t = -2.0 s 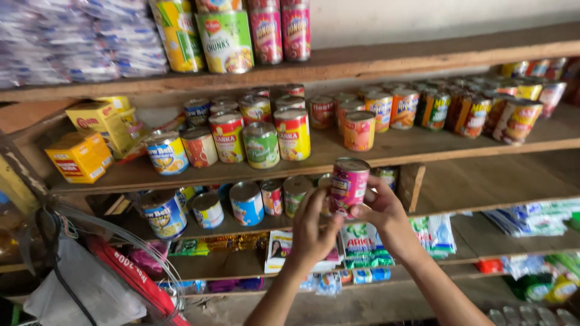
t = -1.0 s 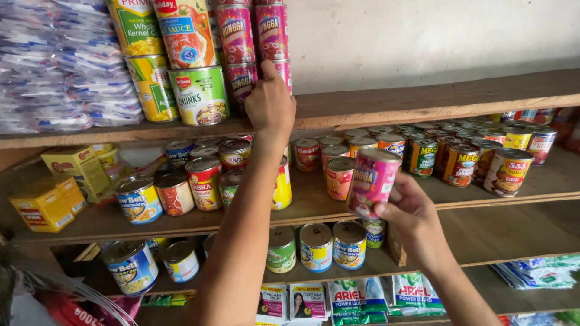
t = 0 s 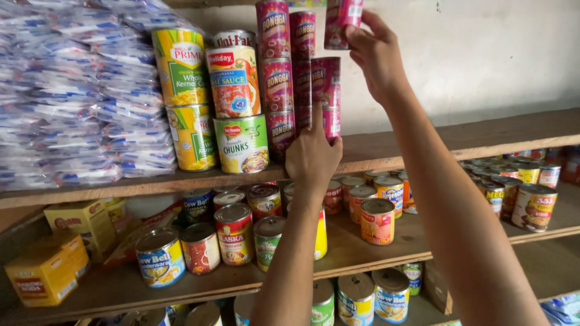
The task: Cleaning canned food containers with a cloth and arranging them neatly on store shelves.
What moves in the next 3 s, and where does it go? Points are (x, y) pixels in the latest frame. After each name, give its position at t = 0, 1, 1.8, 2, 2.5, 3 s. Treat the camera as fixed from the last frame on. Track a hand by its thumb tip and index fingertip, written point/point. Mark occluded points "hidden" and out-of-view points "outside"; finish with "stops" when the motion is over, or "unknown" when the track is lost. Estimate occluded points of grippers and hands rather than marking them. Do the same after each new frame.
pink Bongga can: (343, 18) (324, 25) (324, 34) (324, 37) (322, 44) (324, 52)
left hand: (338, 137)/(316, 101) (339, 139)/(315, 102) (340, 139)/(317, 102) (338, 138)/(315, 102) (337, 141)/(314, 106) (338, 139)/(310, 114)
right hand: (350, 27)/(351, 11) (335, 35)/(330, 24) (336, 38)/(327, 29) (334, 39)/(326, 32) (335, 44)/(323, 36) (338, 68)/(326, 76)

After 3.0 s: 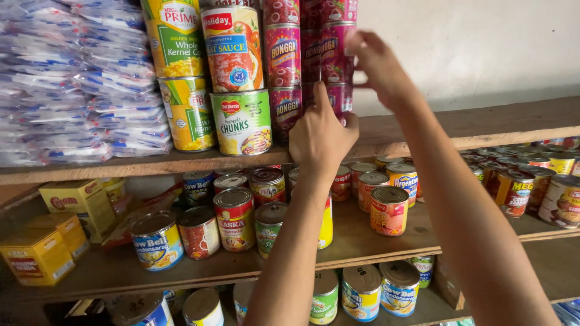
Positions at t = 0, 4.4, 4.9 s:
stack of two pink Bongga cans: (338, 74) (314, 145) hidden
right hand: (354, 30)/(338, 40) outside/(480, 283) outside

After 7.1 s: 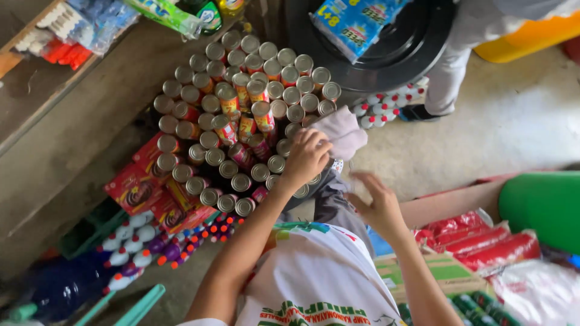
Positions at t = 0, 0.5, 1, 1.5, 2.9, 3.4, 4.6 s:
pink Bongga can: hidden hidden hidden hidden (300, 160) (283, 156) (294, 121)
pale pinkish-grey cloth: (341, 132) (366, 135) (357, 133) (367, 134) (310, 145) (283, 121) (302, 96)
left hand: (326, 152)/(326, 146) (358, 125)/(345, 108) (351, 119)/(342, 113) (361, 121)/(353, 113) (290, 157)/(291, 144) (261, 147)/(279, 134) (287, 112)/(301, 102)
right hand: (344, 201)/(346, 181) (380, 124)/(365, 119) (372, 115)/(370, 116) (379, 118)/(375, 119) (312, 168)/(307, 133) (280, 156)/(276, 121) (296, 131)/(295, 96)

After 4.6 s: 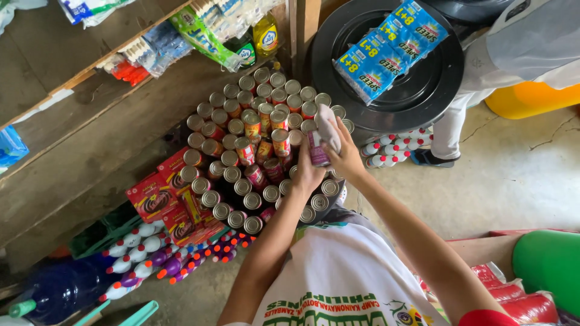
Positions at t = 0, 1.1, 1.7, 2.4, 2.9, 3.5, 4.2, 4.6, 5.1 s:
pink Bongga can: (318, 149) (330, 148) (329, 145) (323, 149) (335, 134) (337, 153) (358, 187) (319, 168) (306, 147)
pale pinkish-grey cloth: (328, 127) (350, 116) (344, 114) (343, 138) (355, 145) (362, 145) (354, 141) (346, 175) (346, 170)
left hand: (312, 140)/(326, 132) (319, 143)/(331, 142) (317, 136)/(334, 129) (319, 139)/(329, 130) (352, 160)/(343, 136) (353, 165)/(343, 144) (367, 208)/(356, 162) (348, 192)/(317, 149) (291, 153)/(324, 139)
right hand: (319, 157)/(322, 126) (340, 151)/(350, 113) (339, 147)/(341, 116) (341, 161)/(346, 132) (351, 169)/(361, 138) (365, 169)/(363, 140) (363, 168)/(355, 138) (354, 166)/(336, 163) (354, 196)/(343, 165)

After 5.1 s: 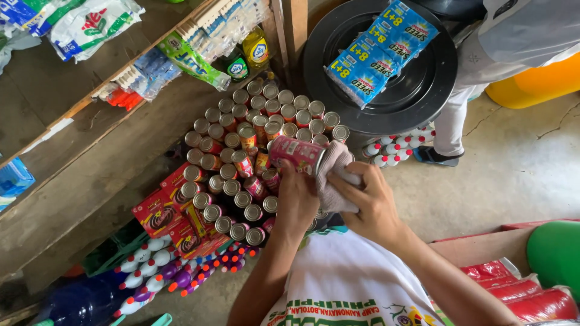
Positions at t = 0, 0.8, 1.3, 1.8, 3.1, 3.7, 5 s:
pink Bongga can: (296, 157) (298, 160) (300, 161) hidden (277, 220) (239, 259) outside
pale pinkish-grey cloth: (336, 177) (321, 185) (312, 198) (320, 191) (313, 198) (281, 159) hidden
left hand: (281, 163)/(314, 147) (325, 186)/(310, 157) (300, 182)/(301, 164) (310, 178)/(307, 161) (300, 220)/(265, 217) (226, 274)/(224, 252) outside
right hand: (347, 202)/(332, 173) (328, 203)/(322, 175) (319, 220)/(318, 187) (335, 216)/(325, 185) (306, 177)/(297, 184) (280, 183)/(269, 164) outside

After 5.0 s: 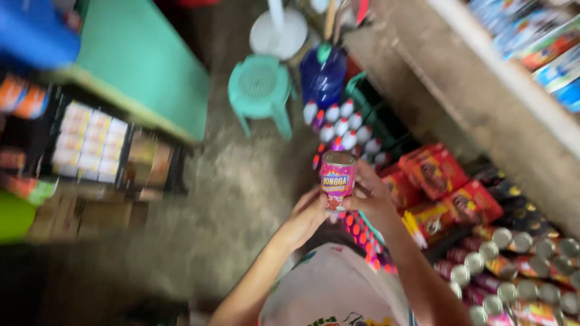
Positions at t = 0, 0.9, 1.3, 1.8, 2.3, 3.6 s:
pink Bongga can: (337, 180) outside hidden hidden hidden hidden
left hand: (322, 195)/(341, 186) outside outside outside outside outside
right hand: (343, 203)/(341, 162) outside unknown

